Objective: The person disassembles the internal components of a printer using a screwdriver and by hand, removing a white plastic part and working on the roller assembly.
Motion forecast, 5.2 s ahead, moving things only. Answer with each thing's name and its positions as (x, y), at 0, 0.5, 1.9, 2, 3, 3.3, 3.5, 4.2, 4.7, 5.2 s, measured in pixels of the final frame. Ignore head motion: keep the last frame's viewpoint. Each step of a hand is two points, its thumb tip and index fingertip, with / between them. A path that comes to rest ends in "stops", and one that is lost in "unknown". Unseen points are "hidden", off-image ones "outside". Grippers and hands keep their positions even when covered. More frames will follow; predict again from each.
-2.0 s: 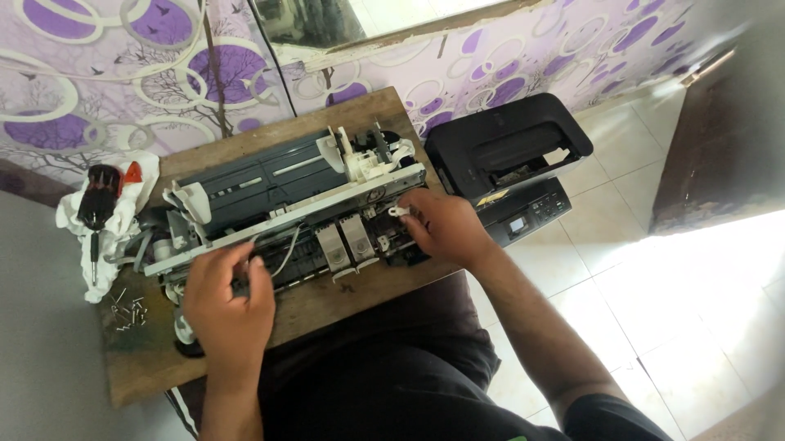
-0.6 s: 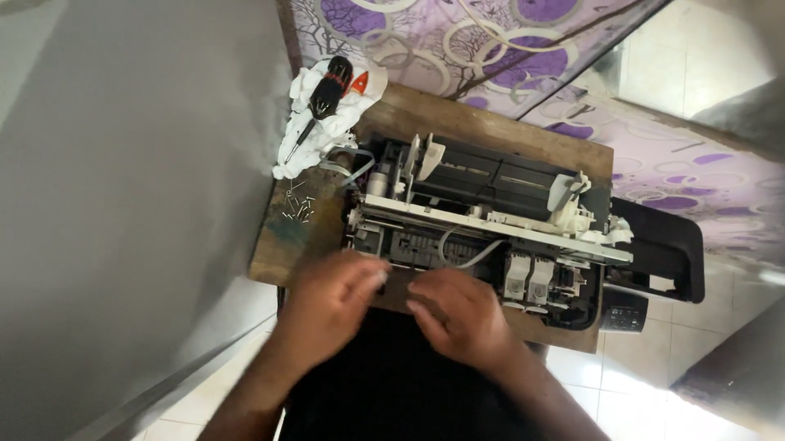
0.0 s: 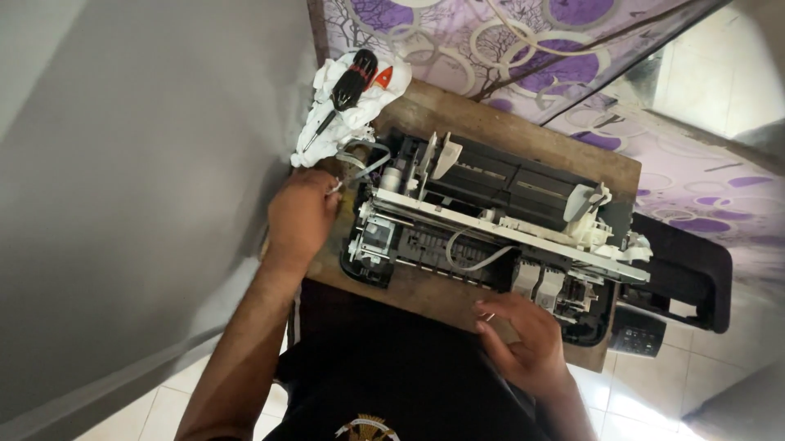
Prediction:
black and red screwdriver: (351, 83) (351, 83) (533, 348) (536, 349) (545, 335) (546, 335) (546, 335) (548, 333) (551, 335) (562, 339)
left hand: (331, 198)/(335, 192) (343, 145)/(333, 131) (495, 337)/(525, 314) (487, 342)/(508, 312) (323, 202)/(326, 179) (328, 198)/(331, 183) (328, 197)/(331, 193) (325, 192)/(330, 192) (329, 191)/(326, 189) (322, 184)/(322, 179)
right hand: (477, 324)/(479, 310) (484, 318)/(485, 306) (490, 352)/(482, 272) (493, 351)/(490, 278) (513, 337)/(502, 292) (510, 337)/(502, 295) (510, 337)/(503, 294) (511, 336)/(504, 294) (515, 335)/(505, 295) (527, 339)/(517, 297)

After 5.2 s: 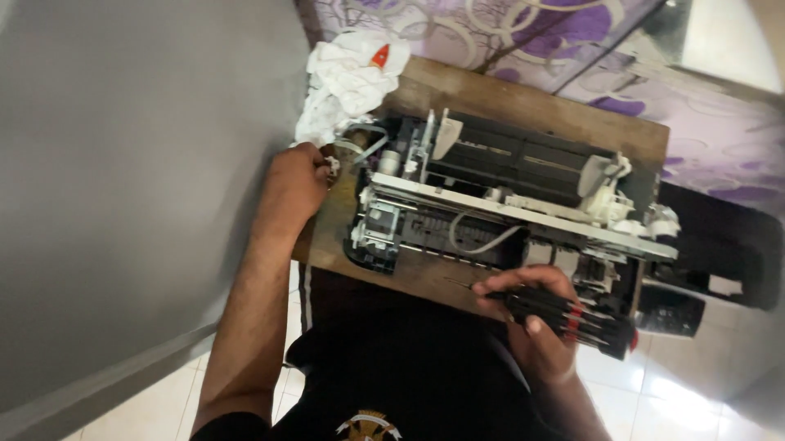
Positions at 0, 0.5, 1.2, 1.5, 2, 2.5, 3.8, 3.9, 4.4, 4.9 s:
black and red screwdriver: (568, 320) (562, 314) (548, 308) (545, 309) (545, 316) (564, 313) (607, 286) (602, 284) (580, 274) (568, 274)
left hand: (322, 170)/(322, 165) (314, 213)/(306, 193) (315, 216)/(314, 204) (312, 206)/(309, 187) (322, 208)/(323, 195) (324, 208)/(324, 205) (439, 232)/(446, 215) (435, 230)/(441, 214) stops
right hand: (529, 320)/(521, 277) (523, 316)/(514, 274) (511, 313)/(502, 270) (507, 315)/(498, 272) (505, 320)/(497, 277) (541, 325)/(524, 275) (539, 281)/(554, 227) (533, 282)/(549, 228) (517, 273)/(530, 224) (504, 270)/(521, 223)

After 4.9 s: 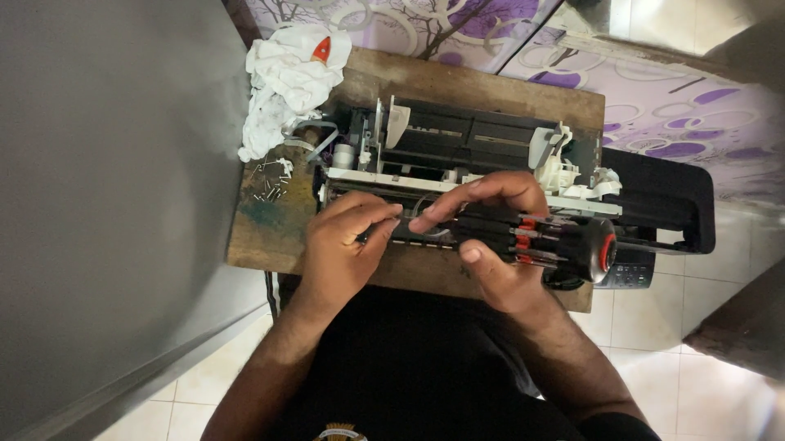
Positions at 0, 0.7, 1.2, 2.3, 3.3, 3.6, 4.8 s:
black and red screwdriver: (522, 240) (484, 206) (440, 66) (387, 80) (385, 82) (380, 86) (368, 94)
left hand: (399, 223)/(401, 207) (411, 223)/(416, 216) (389, 141)/(388, 139) (365, 140)/(344, 152) (366, 135)/(341, 151) (365, 134)/(351, 145) (393, 135)/(377, 84)
right hand: (463, 244)/(474, 197) (412, 231)/(424, 176) (378, 108)/(397, 66) (346, 96)/(360, 78) (341, 98)/(377, 100) (341, 103)/(373, 96) (349, 132)/(366, 73)

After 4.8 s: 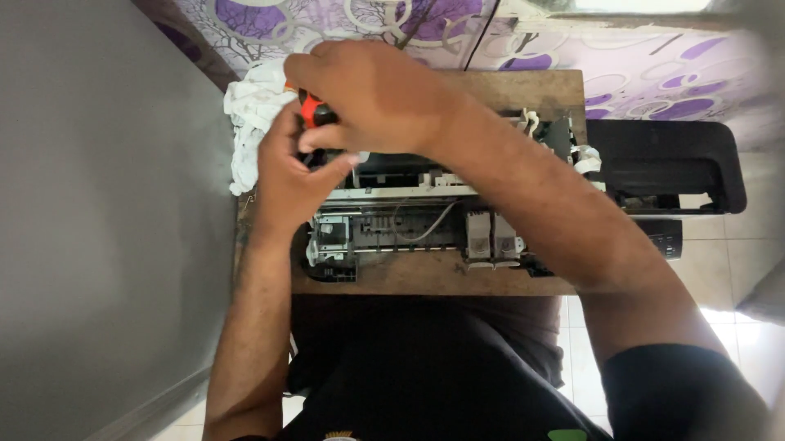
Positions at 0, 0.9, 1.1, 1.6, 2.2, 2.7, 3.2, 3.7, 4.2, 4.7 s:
black and red screwdriver: (316, 115) (309, 110) (315, 135) (306, 116) (307, 134) (306, 116) (307, 112) (305, 128) stops
left hand: (350, 148)/(327, 104) (352, 146)/(336, 131) (344, 145)/(327, 146) (339, 154)/(316, 154) (325, 147)/(311, 147) (336, 154)/(330, 127) (348, 151)/(333, 117) (328, 147)/(316, 135) (336, 148)/(324, 125) (347, 155)/(320, 144)
right hand: (307, 152)/(310, 96) (299, 142)/(311, 91) (301, 151)/(287, 116) (303, 136)/(311, 109) (313, 137)/(291, 111) (310, 132)/(318, 108) (312, 132)/(328, 99) (322, 138)/(300, 113) (314, 135)/(308, 112) (282, 149)/(311, 109)

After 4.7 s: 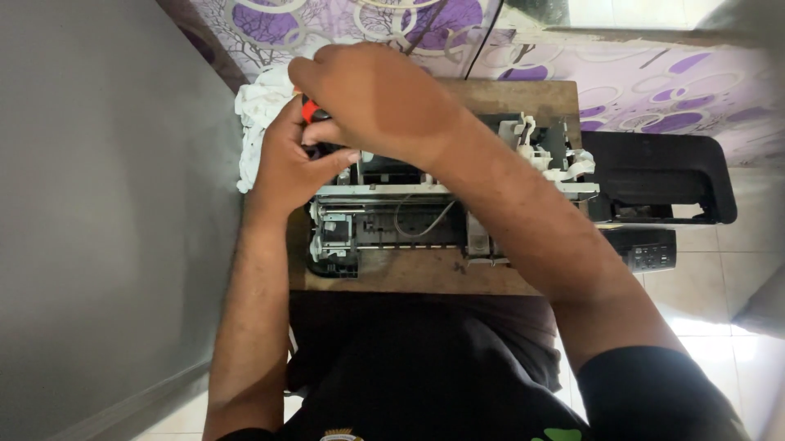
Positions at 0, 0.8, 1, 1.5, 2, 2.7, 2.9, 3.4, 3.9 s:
black and red screwdriver: (315, 114) (314, 107) (316, 107) (320, 123) (325, 130) (321, 99) (318, 100) (324, 107) (325, 113)
left hand: (354, 148)/(329, 136) (346, 141)/(336, 125) (349, 137)/(334, 137) (326, 139)/(323, 138) (341, 140)/(321, 142) (356, 144)/(334, 138) (352, 140)/(344, 133) (345, 137)/(326, 145) (343, 145)/(320, 155)
right hand: (294, 138)/(323, 101) (325, 112)/(323, 96) (330, 119)/(331, 93) (306, 136)/(318, 92) (335, 141)/(317, 108) (329, 114)/(328, 88) (318, 116)/(329, 80) (332, 123)/(328, 91) (334, 118)/(332, 101)

